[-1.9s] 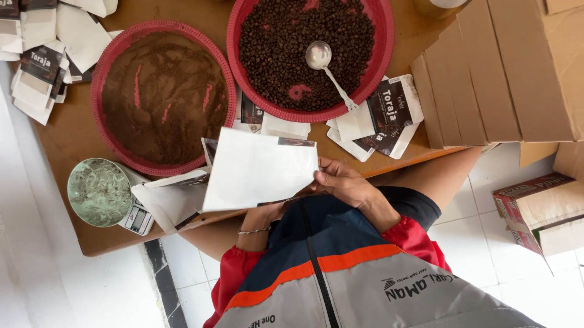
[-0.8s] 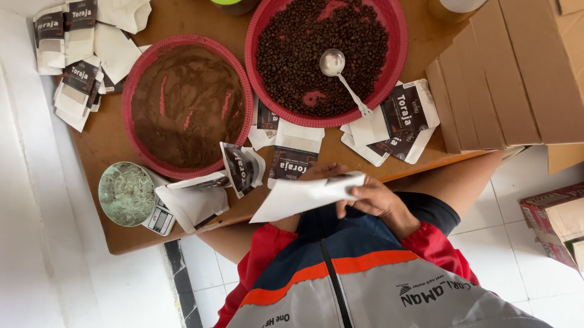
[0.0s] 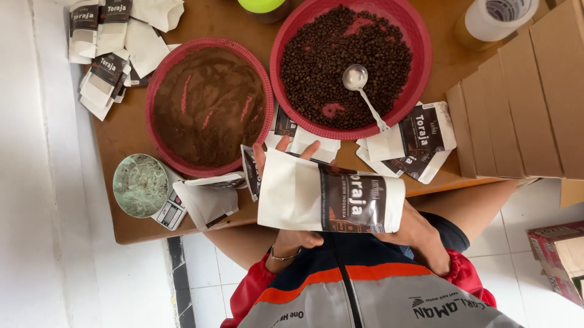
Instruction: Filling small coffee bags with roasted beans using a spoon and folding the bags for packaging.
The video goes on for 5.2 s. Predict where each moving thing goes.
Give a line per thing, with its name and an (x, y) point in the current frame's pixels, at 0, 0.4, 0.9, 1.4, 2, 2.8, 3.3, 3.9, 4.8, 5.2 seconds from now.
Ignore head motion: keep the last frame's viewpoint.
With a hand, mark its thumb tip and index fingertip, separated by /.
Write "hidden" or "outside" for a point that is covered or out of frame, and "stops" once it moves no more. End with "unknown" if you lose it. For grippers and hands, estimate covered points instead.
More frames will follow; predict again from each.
white and brown Toraja coffee pouch: (330, 196) (345, 187) (375, 178) (390, 184) (394, 189) (367, 230) (354, 230) (359, 236) stops
left hand: (321, 230)/(317, 229) (340, 214)/(273, 149) (372, 223)/(327, 165) (374, 242)/(334, 190) (378, 252)/(346, 207) (345, 300)/(377, 177) (348, 285)/(350, 169) (349, 302)/(370, 168) stops
right hand: (367, 229)/(371, 192) (372, 222)/(368, 209) (407, 206)/(395, 179) (420, 211)/(404, 175) (426, 216)/(415, 173) (385, 188)/(357, 182) (402, 210)/(425, 184) (390, 277)/(481, 318) (386, 269)/(450, 298) (395, 278)/(450, 302)

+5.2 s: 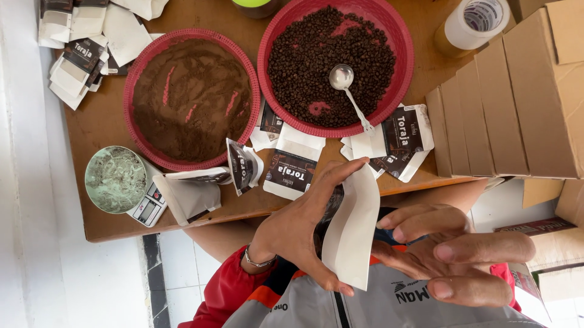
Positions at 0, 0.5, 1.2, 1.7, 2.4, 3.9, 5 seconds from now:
white and brown Toraja coffee pouch: (349, 225) (350, 225) (349, 224) (341, 209) (321, 212) (319, 235) (357, 145)
left hand: (340, 293)/(362, 159) (339, 294)/(361, 161) (339, 293)/(361, 162) (339, 257)/(364, 162) (329, 186)/(355, 159) (352, 213)/(346, 219) (301, 160)/(293, 142)
right hand: (386, 266)/(444, 285) (386, 270)/(446, 287) (389, 270)/(437, 283) (362, 222)/(364, 230) (347, 185)/(372, 174) (380, 232)/(359, 227) (396, 157)/(399, 159)

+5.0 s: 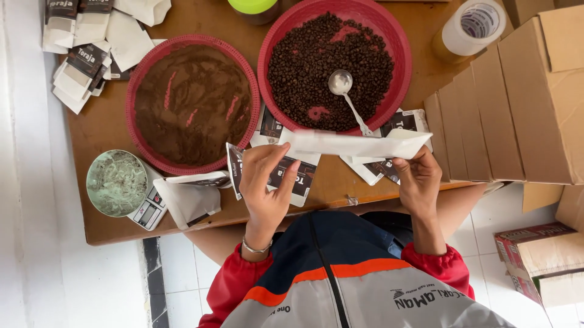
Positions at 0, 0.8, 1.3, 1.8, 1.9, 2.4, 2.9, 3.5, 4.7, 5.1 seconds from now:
white and brown Toraja coffee pouch: (356, 145) (358, 152) (355, 166) (364, 180) (360, 182) (343, 181) (342, 185) (349, 200) (380, 209) (353, 194)
left hand: (299, 160)/(291, 143) (298, 158)/(290, 161) (290, 174)/(290, 172) (323, 210)/(318, 180) (318, 208)/(313, 177) (309, 222)/(303, 182) (315, 228)/(310, 180) (351, 246)/(334, 210) (360, 226)/(365, 151) (338, 235)/(334, 179)
right hand: (395, 157)/(398, 158) (391, 166)/(399, 166) (400, 168)/(406, 178) (403, 186)/(419, 189) (404, 190)/(418, 189) (390, 182)/(404, 184) (385, 194)/(399, 199) (360, 243)/(355, 154) (370, 211)/(365, 169) (352, 235)/(360, 155)

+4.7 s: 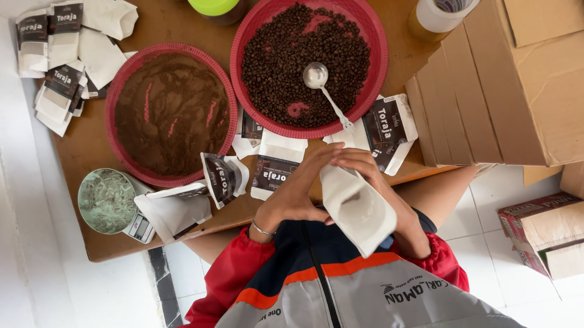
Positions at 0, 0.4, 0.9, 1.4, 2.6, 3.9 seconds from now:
white and brown Toraja coffee pouch: (356, 208) (334, 192) (333, 176) (302, 180) (308, 178) (292, 167)
metal spoon: (328, 96) (328, 96) (328, 96) (327, 96) (371, 103) (328, 115)
left hand: (341, 225)/(339, 148) (323, 234)/(316, 177) (338, 208)/(326, 164) (309, 184)/(304, 170) (319, 180)/(308, 162) (315, 166)/(263, 140)
right hand: (342, 212)/(335, 169) (334, 235)/(336, 152) (324, 209)/(336, 147) (350, 124)/(342, 147) (386, 135)/(368, 147) (343, 151)/(328, 148)

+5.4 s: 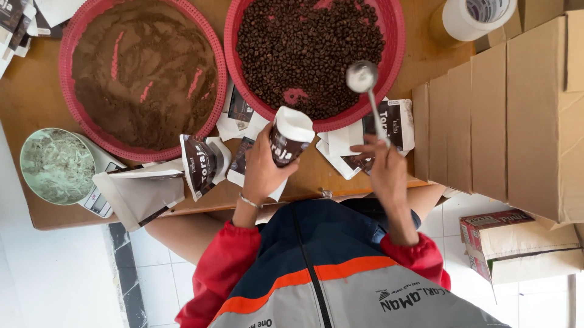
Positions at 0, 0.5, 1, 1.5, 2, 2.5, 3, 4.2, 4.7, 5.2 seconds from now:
white and brown Toraja coffee pouch: (287, 141) (279, 123) (277, 121) (277, 121) (277, 121) (277, 121) (277, 121) (278, 122) (292, 121) (268, 146)
metal spoon: (372, 106) (336, 119) (335, 109) (341, 103) (331, 108) (336, 99) (339, 87) (330, 98) (327, 112) (350, 115)
left hand: (296, 161)/(272, 123) (300, 146)/(275, 112) (298, 146)/(275, 113) (299, 145)/(276, 113) (299, 144)/(275, 112) (299, 145)/(275, 112) (299, 144)/(275, 112) (300, 146)/(274, 112) (308, 148)/(277, 109) (295, 160)/(251, 127)
right hand: (379, 143)/(359, 140) (367, 128)/(359, 142) (364, 113)/(364, 125) (369, 111)/(369, 121) (365, 117)/(368, 129) (368, 116)/(364, 131) (367, 117)/(353, 137) (362, 123)/(355, 146) (359, 146)/(350, 165) (385, 129)/(377, 147)

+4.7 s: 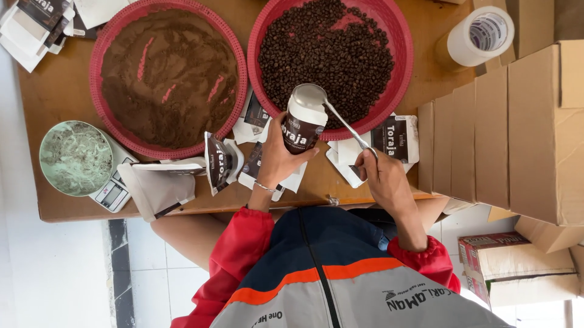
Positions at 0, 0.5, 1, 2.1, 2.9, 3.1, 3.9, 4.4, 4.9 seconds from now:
white and brown Toraja coffee pouch: (303, 126) (279, 148) (284, 152) (292, 151) (296, 151) (299, 151) (298, 148) (301, 126) (287, 130)
metal spoon: (339, 118) (358, 124) (343, 109) (343, 102) (345, 103) (345, 104) (349, 103) (341, 115) (359, 107)
left hand: (317, 152)/(289, 113) (304, 163)/(265, 128) (307, 167)/(268, 132) (311, 173)/(277, 133) (313, 175)/(281, 134) (313, 176)/(282, 135) (313, 171)/(282, 130) (315, 150)/(283, 112) (309, 149)/(270, 114)
right hand: (368, 152)/(357, 170) (390, 138)/(382, 155) (370, 118)/(370, 127) (363, 117)/(358, 127) (362, 120)/(355, 130) (364, 119)/(357, 127) (367, 122)/(356, 138) (375, 149)/(360, 174) (384, 147)/(363, 159)

